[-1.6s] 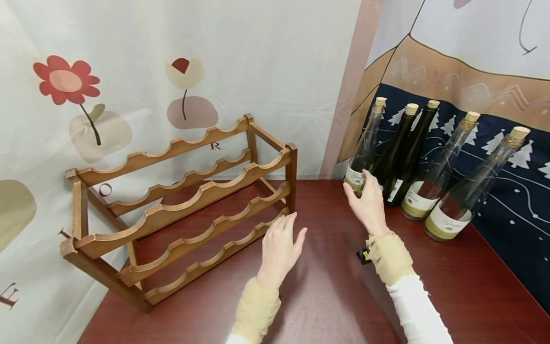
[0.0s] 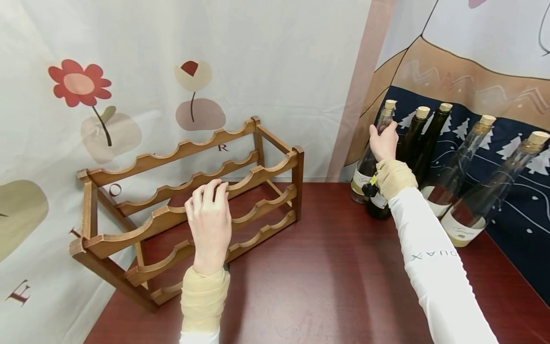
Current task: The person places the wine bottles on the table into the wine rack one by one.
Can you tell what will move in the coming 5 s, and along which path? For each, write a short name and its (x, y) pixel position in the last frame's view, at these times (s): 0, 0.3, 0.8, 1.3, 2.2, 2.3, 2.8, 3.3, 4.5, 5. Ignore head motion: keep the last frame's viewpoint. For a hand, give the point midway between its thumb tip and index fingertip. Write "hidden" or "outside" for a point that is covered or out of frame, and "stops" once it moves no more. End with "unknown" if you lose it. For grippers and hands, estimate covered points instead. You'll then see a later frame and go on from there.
clear glass wine bottle with cork: (370, 159) (369, 159) (368, 160) (366, 163) (366, 172) (366, 174) (363, 193) (361, 208) (350, 217) (352, 217)
left hand: (218, 188) (218, 188) (217, 188) (217, 188) (218, 188) (218, 188) (218, 188) (219, 192) (315, 232) (322, 237)
right hand: (373, 123) (374, 125) (370, 128) (368, 130) (377, 139) (378, 142) (379, 161) (385, 180) (375, 193) (375, 193)

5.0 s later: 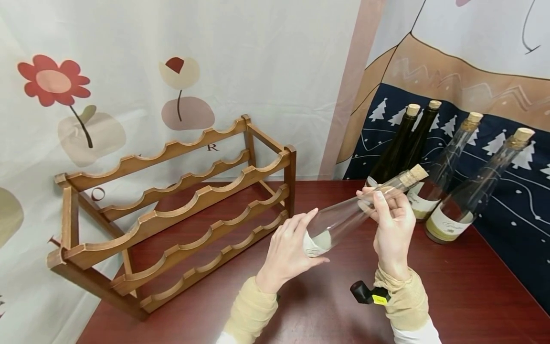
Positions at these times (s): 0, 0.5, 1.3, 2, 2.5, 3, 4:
clear glass wine bottle with cork: (346, 217) (343, 218) (331, 219) (325, 227) (326, 232) stops
left hand: (316, 237) (311, 236) (301, 233) (302, 236) (303, 239) (305, 242) (302, 229)
right hand: (369, 193) (363, 194) (359, 200) (347, 207) (351, 218) (356, 227) (358, 229)

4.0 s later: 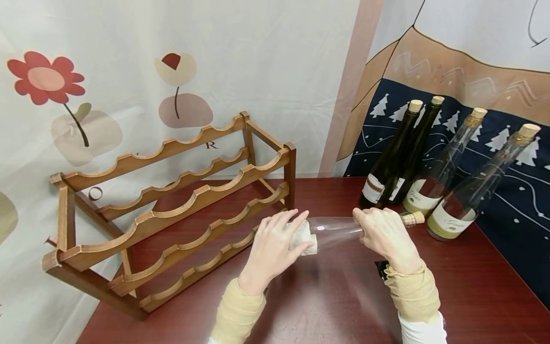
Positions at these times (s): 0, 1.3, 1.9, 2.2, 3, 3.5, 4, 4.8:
clear glass wine bottle with cork: (329, 231) (330, 225) (324, 224) (322, 224) (310, 225) (298, 222) (293, 223) (280, 220)
left hand: (303, 229) (201, 195) stops
right hand: (359, 228) (357, 229) (351, 230) (347, 231) (330, 236) (320, 239) (313, 241) (293, 245)

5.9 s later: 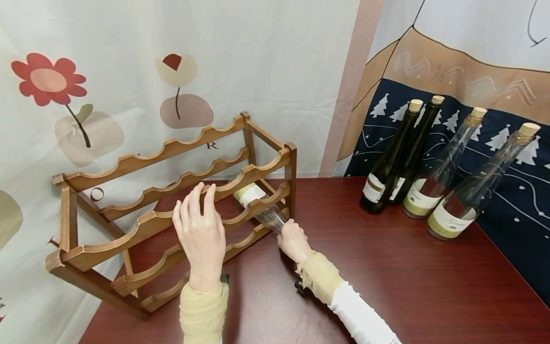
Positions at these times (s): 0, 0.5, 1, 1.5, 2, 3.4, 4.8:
clear glass wine bottle with cork: (266, 212) (263, 207) (261, 205) stops
right hand: (276, 235) (271, 232) (267, 231) (265, 231) (274, 234) (270, 228) (271, 228)

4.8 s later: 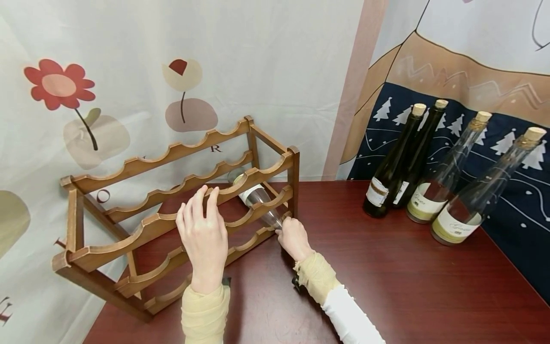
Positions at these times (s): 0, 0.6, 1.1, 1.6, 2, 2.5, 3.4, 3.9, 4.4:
right hand: (273, 230) (273, 231) (274, 229) (275, 229) (274, 229) (274, 230) (350, 191) (413, 188) (462, 186)

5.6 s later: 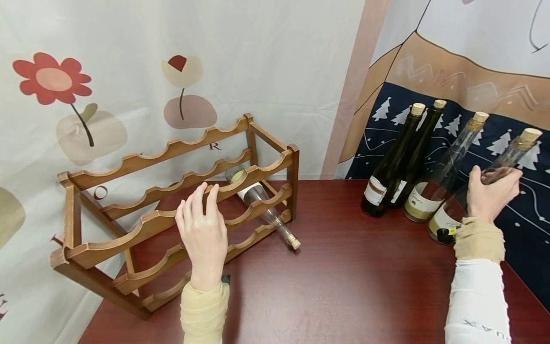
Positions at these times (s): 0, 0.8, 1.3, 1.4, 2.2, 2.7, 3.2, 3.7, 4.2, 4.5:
clear glass wine bottle with cork: (477, 191) (483, 192) (467, 193) (464, 195) (416, 202) (404, 205) (393, 210) (374, 212) (358, 217) (356, 218)
left hand: (206, 195) (205, 195) (206, 196) (206, 196) (205, 196) (208, 195) (241, 198) (305, 222) (319, 234) (317, 233)
right hand: (486, 168) (492, 164) (476, 167) (470, 168) (425, 175) (408, 180) (404, 184) (384, 190) (371, 192) (368, 193)

